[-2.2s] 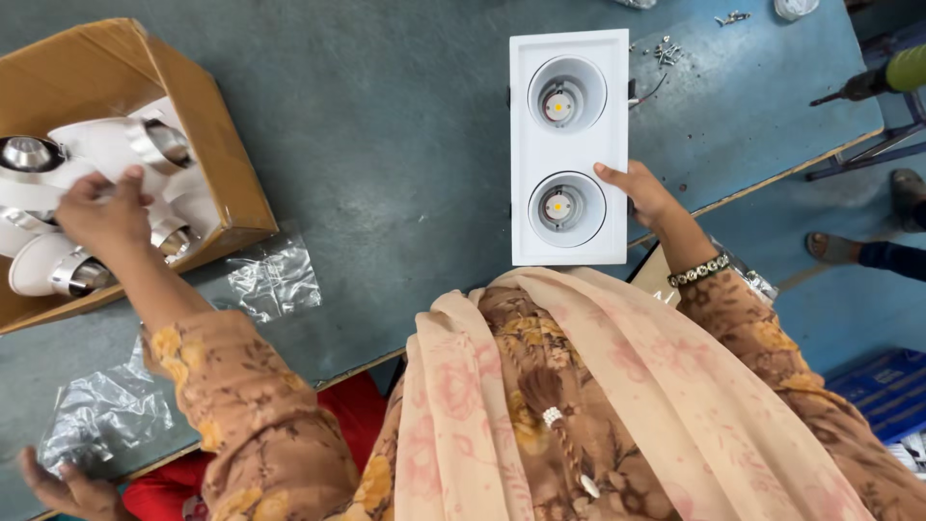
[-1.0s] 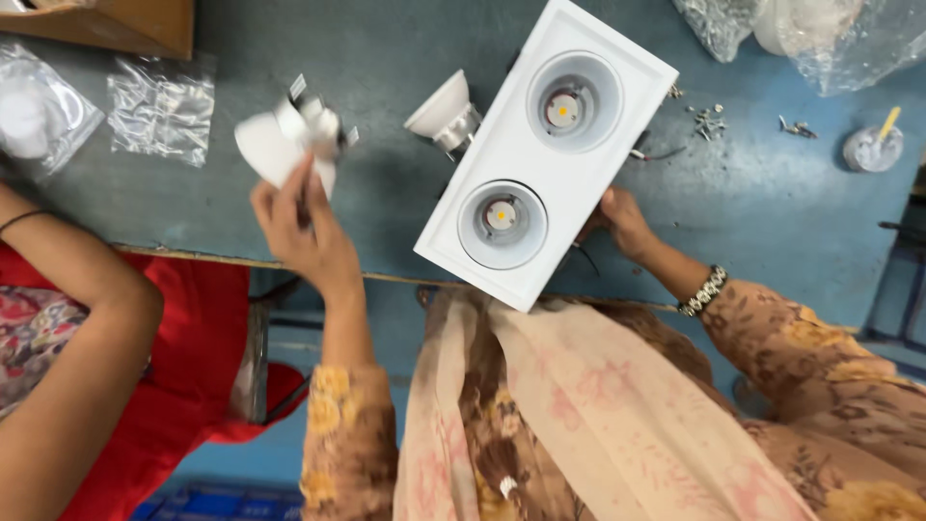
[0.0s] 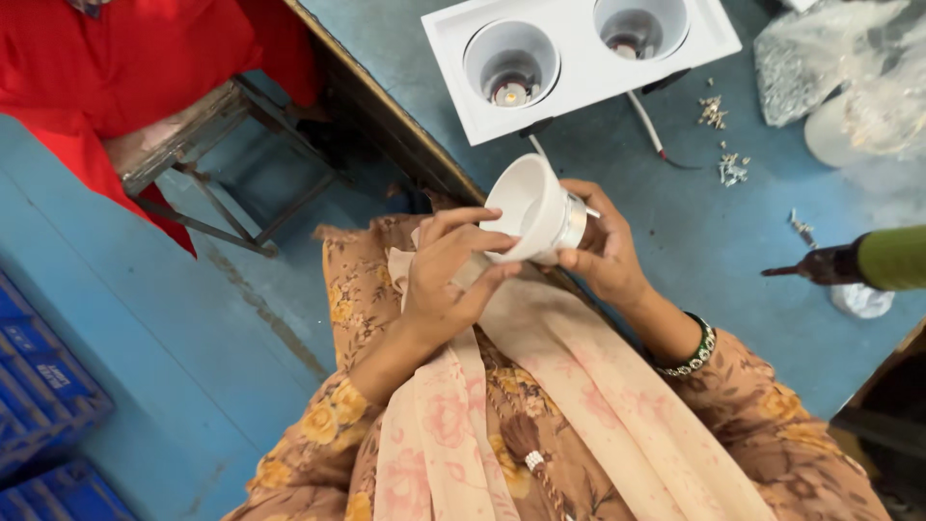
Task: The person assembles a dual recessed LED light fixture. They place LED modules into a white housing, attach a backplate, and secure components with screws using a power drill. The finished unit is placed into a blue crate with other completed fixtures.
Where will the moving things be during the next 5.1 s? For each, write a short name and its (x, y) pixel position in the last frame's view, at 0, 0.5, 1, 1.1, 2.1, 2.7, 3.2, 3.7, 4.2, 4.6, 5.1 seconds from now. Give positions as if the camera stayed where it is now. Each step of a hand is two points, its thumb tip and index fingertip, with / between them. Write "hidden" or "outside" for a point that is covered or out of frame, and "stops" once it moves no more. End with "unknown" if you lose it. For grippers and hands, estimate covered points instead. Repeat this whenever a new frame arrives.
white dual recessed light fixture: (579, 52) (579, 52) (595, 48) (589, 73) (576, 104) (592, 84) (610, 73) outside outside outside outside
white reflector cup: (535, 211) (509, 176) (394, 153) (402, 134) (524, 81) (545, 86) outside stops
left hand: (518, 266)/(507, 230) (507, 246)/(474, 129) (423, 220)/(371, 93) (423, 209)/(383, 79) (505, 185)/(546, 80) (529, 175)/(562, 74) outside outside outside outside (549, 32)/outside
right hand: (568, 257)/(553, 188) (588, 157)/(560, 142) (612, 88)/(604, 75) (606, 117)/(599, 102) (589, 183)/(577, 173) (601, 150)/(577, 144) (623, 140)/(608, 129) (578, 37)/(566, 32) (508, 17)/(500, 13) (486, 0)/outside (864, 396)/(850, 392)

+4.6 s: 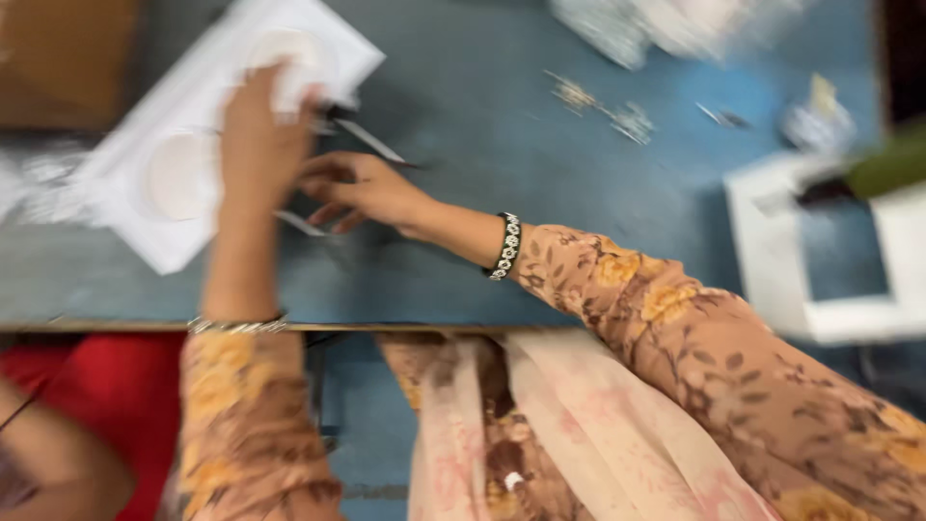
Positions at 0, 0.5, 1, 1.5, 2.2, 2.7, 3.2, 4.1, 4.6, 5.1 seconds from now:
white reflector cup: (287, 69) (257, 67) stops
white square housing: (832, 249) (832, 249) (827, 217) (665, 245) (646, 240) (672, 234) (659, 231) stops
white square LED panel: outside outside outside outside outside outside outside outside (372, 228) (484, 246)
left hand: (314, 98)/(284, 68) (387, 163)/(370, 127) (752, 214)/(708, 130) (580, 269)/(530, 199) (557, 262)/(510, 185) (589, 319)/(547, 285) (470, 97)/(471, 56) outside (305, 230)/(320, 205) (370, 267)/(388, 243)
right hand: (315, 188)/(306, 178) outside/(925, 241) (905, 245)/(913, 228) (746, 247)/(740, 218) (750, 315)/(740, 245) (758, 177)/(737, 139) (765, 248)/(754, 257) (727, 269)/(740, 275) outside outside

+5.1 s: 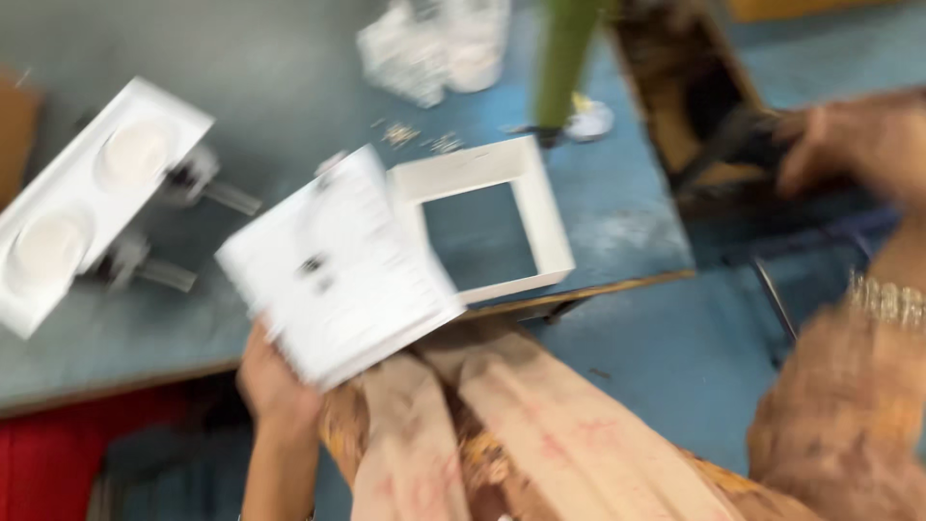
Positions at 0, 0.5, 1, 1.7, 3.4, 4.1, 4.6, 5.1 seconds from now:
white square LED panel: (340, 268) (409, 243) (428, 233) (463, 233) (357, 328) (367, 312) (363, 314) (354, 332)
white metal bracket strip: hidden hidden hidden hidden (559, 146) (448, 151) stops
left hand: (265, 316)/(285, 294) (339, 274)/(365, 267) (366, 253)/(390, 241) (396, 253)/(418, 245) (286, 364)/(307, 356) (307, 351)/(323, 341) (297, 351)/(313, 343) (286, 365)/(300, 351)
right hand: (797, 153)/(784, 132) (479, 210)/(468, 158) (431, 195)/(422, 182) (464, 175)/(454, 177) (646, 70)/(640, 65) (568, 36)/(567, 36) (708, 140)/(695, 146) (445, 335)/(430, 286)

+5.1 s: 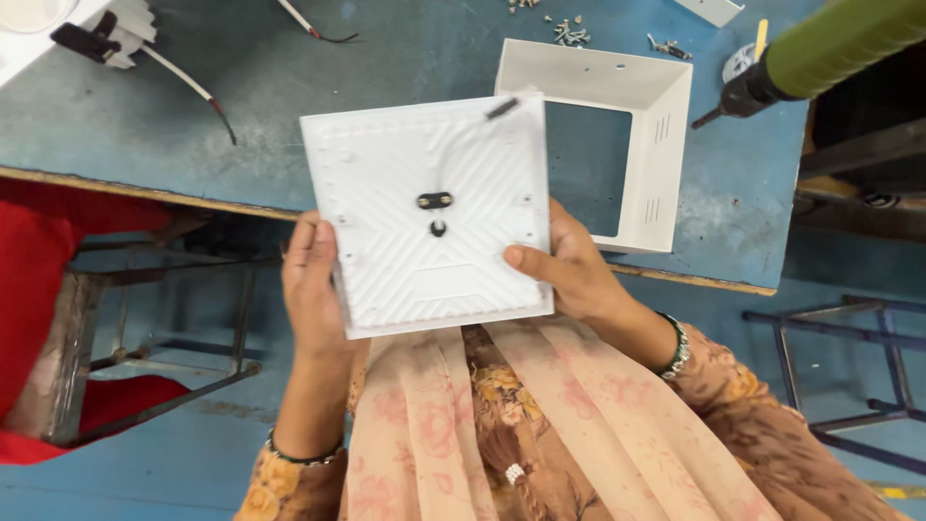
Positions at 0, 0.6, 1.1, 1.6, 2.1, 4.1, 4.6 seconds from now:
white square LED panel: (431, 214) (479, 206) (506, 182) (532, 154) (551, 155) (538, 174) (538, 174)
white metal bracket strip: (712, 10) (712, 10) (712, 10) (712, 10) hidden hidden (723, 167)
left hand: (328, 218)/(344, 208) (518, 130)/(510, 96) (503, 94)/(496, 79) (518, 109)/(515, 92) (534, 68)/(534, 64) (411, 172)/(406, 147) (594, 145)/(577, 55)
right hand: (513, 247)/(504, 184) (548, 240)/(539, 190) (590, 210)/(573, 166) (641, 160)/(605, 118) (599, 199)/(633, 125) outside (826, 264)/(837, 253)

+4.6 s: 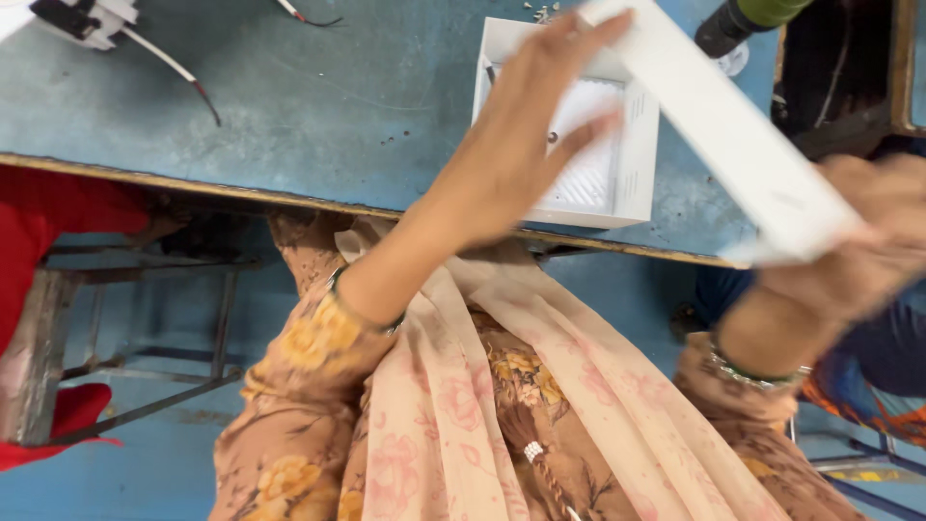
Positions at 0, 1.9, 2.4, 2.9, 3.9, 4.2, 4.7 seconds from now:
white square housing: (572, 127) (572, 127) (572, 127) (572, 127) (560, 183) (553, 168) (544, 169)
white metal bracket strip: (723, 127) (571, 145) (574, 140) (576, 141) hidden hidden hidden
left hand: (602, 118)/(588, 33) (571, 75)/(558, 72) (575, 62)/(554, 67) unknown
right hand: (812, 219)/(821, 210) (565, 239)/(566, 214) (566, 237)/(572, 227) (590, 245)/(601, 224) (620, 186)/(616, 171) (617, 158)/(616, 143) (549, 232)/(587, 144)

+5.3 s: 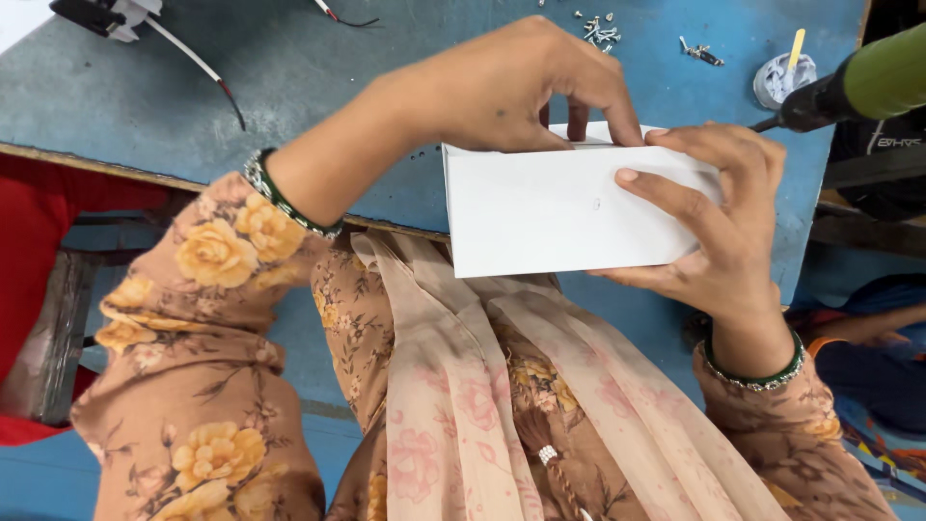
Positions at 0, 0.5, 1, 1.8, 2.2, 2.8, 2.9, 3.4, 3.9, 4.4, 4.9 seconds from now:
white square housing: (579, 203) (576, 208) (582, 201) (587, 191) (591, 198) (600, 198) (599, 197) (601, 202) (605, 201) (607, 187) (616, 157)
small silver screw: hidden hidden hidden hidden hidden hidden hidden (600, 29) (610, 89) (626, 187) (619, 155)
left hand: (576, 163)/(639, 143) (574, 164)/(626, 144) (575, 285)/(585, 137) (559, 265)/(592, 107) (554, 261)/(590, 134) (562, 269)/(599, 139) (562, 273)/(601, 140) (564, 273)/(603, 144) (571, 271)/(610, 140) (576, 254)/(618, 121) (585, 220)/(624, 73)
right hand: (581, 263)/(624, 176) (579, 265)/(622, 183) (579, 258)/(620, 177) (719, 281)/(730, 190) (670, 75)/(671, 69) (615, 48)/(624, 40) (610, 52)/(622, 41) (606, 36)/(611, 23) (725, 23)/(727, 12) (655, 198)/(657, 180) (635, 170)/(636, 140)

